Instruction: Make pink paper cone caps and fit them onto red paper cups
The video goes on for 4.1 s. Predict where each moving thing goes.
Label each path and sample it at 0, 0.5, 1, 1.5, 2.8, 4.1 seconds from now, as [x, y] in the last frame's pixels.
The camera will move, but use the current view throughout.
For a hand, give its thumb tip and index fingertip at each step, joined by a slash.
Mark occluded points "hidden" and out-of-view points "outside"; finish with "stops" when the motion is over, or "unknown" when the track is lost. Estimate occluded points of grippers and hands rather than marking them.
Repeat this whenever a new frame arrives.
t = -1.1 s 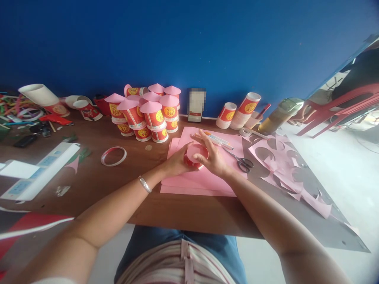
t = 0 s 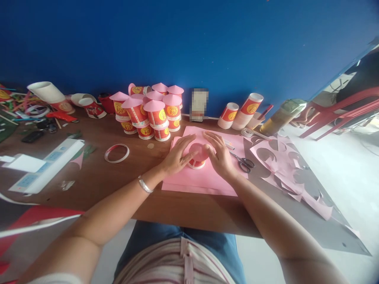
red paper cup with pink cone cap: [198, 156] [196, 157] [196, 157] [196, 157] [192, 147] [189, 146]
left hand: [197, 154]/[198, 137] [196, 155]/[200, 143] [196, 155]/[201, 145] [194, 152]/[197, 140] [197, 156]/[191, 144] [195, 156]/[190, 143]
right hand: [202, 147]/[199, 135] [199, 152]/[195, 142] [200, 151]/[196, 143] [201, 151]/[197, 141] [192, 161]/[195, 148] [196, 162]/[194, 149]

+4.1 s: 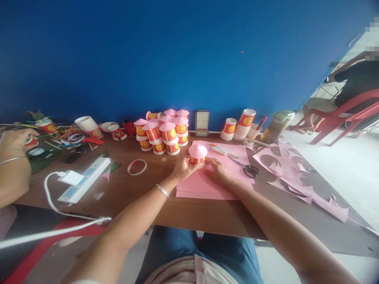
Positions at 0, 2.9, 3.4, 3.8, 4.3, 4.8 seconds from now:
red paper cup with pink cone cap: [197, 155] hidden hidden [156, 111] stops
right hand: [205, 170]/[202, 159] [208, 170]/[201, 169] [207, 170]/[201, 168] unknown

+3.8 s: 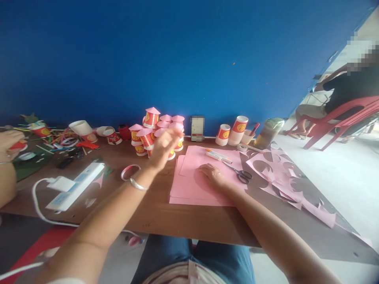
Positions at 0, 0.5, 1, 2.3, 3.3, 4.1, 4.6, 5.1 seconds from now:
thin tape roll: [130, 172] [130, 172] [130, 172] [145, 175] [144, 175] [144, 175] [167, 174] [188, 184]
white glue stick: [213, 156] [213, 156] [213, 156] [213, 156] [213, 156] [213, 156] [213, 156] [206, 175]
pink paper sheet: [212, 170] [212, 170] [212, 170] [212, 173] [212, 169] [209, 180] [206, 180] [206, 180]
left hand: [175, 134]/[178, 132] [200, 171]/[192, 178] [160, 170]/[159, 168] [146, 182]/[145, 183] [146, 182]/[146, 184] [146, 183]/[146, 183] [166, 185]/[166, 186] [185, 192]/[184, 194]

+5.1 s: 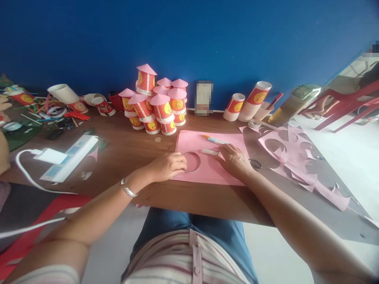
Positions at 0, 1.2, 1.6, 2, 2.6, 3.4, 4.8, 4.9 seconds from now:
white pen with blue cap: [216, 142] [216, 142] [216, 142] [216, 142] [216, 142] [216, 142] [237, 130] [232, 130]
white glue stick: [210, 152] [209, 152] [210, 152] [210, 150] [230, 151] hidden [224, 119] [224, 119]
left hand: [186, 169]/[185, 172] [182, 176]/[189, 154] [182, 177]/[188, 150] [189, 148]/[191, 142] [198, 142]/[187, 145] [196, 147]/[190, 149] stops
right hand: [216, 155]/[216, 152] [216, 155]/[215, 151] [216, 154]/[215, 151] [217, 152]/[215, 151] [231, 140]/[230, 140] [219, 147]/[218, 143] [240, 136]/[238, 133] [233, 133]/[233, 132]

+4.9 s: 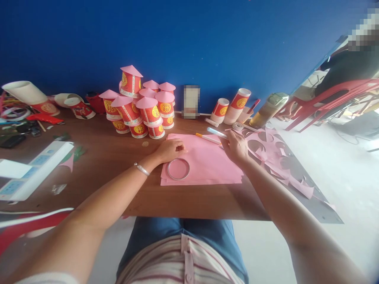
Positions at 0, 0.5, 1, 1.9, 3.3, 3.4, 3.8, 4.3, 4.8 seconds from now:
white pen with blue cap: [220, 133] [191, 143] [193, 142] [212, 135] [205, 135] stops
white pen with orange end: [210, 139] [210, 139] [210, 139] [210, 139] [204, 140] [206, 139] [202, 141] stops
orange pen cap: [199, 135] [199, 135] [199, 135] [199, 135] [180, 143] [182, 142] [189, 144] stops
left hand: [185, 151]/[181, 152] [187, 147]/[185, 137] [185, 143]/[185, 142] [185, 145]/[179, 152] [184, 144]/[187, 142] [186, 144]/[190, 139] [182, 148]/[184, 146] [176, 170]/[183, 156] [176, 179]/[186, 160]
right hand: [221, 135]/[220, 134] [197, 149]/[196, 150] [198, 144]/[196, 141] [216, 137]/[214, 138] [210, 134]/[213, 138] [212, 132]/[214, 138] [213, 132]/[208, 136] stops

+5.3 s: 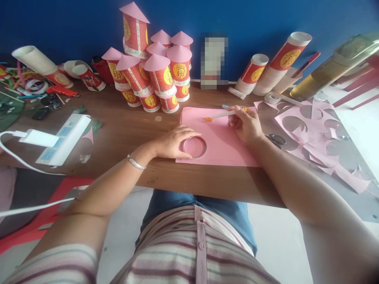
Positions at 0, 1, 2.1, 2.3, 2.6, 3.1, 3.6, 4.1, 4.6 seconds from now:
white pen with orange end: [229, 114] [227, 119] [215, 130] [216, 134] [220, 144] [211, 168] [200, 173] [194, 172] [190, 172]
left hand: [191, 157]/[203, 137] [190, 158]/[201, 129] [190, 157]/[197, 132] [190, 157]/[198, 135] stops
right hand: [235, 104]/[230, 111] [234, 108]/[229, 117] [213, 124]/[214, 132] [215, 130]/[215, 137] [219, 145]/[217, 147] [210, 173]/[208, 172] [197, 182]/[199, 183] [189, 184]/[193, 186] [186, 184]/[190, 183]

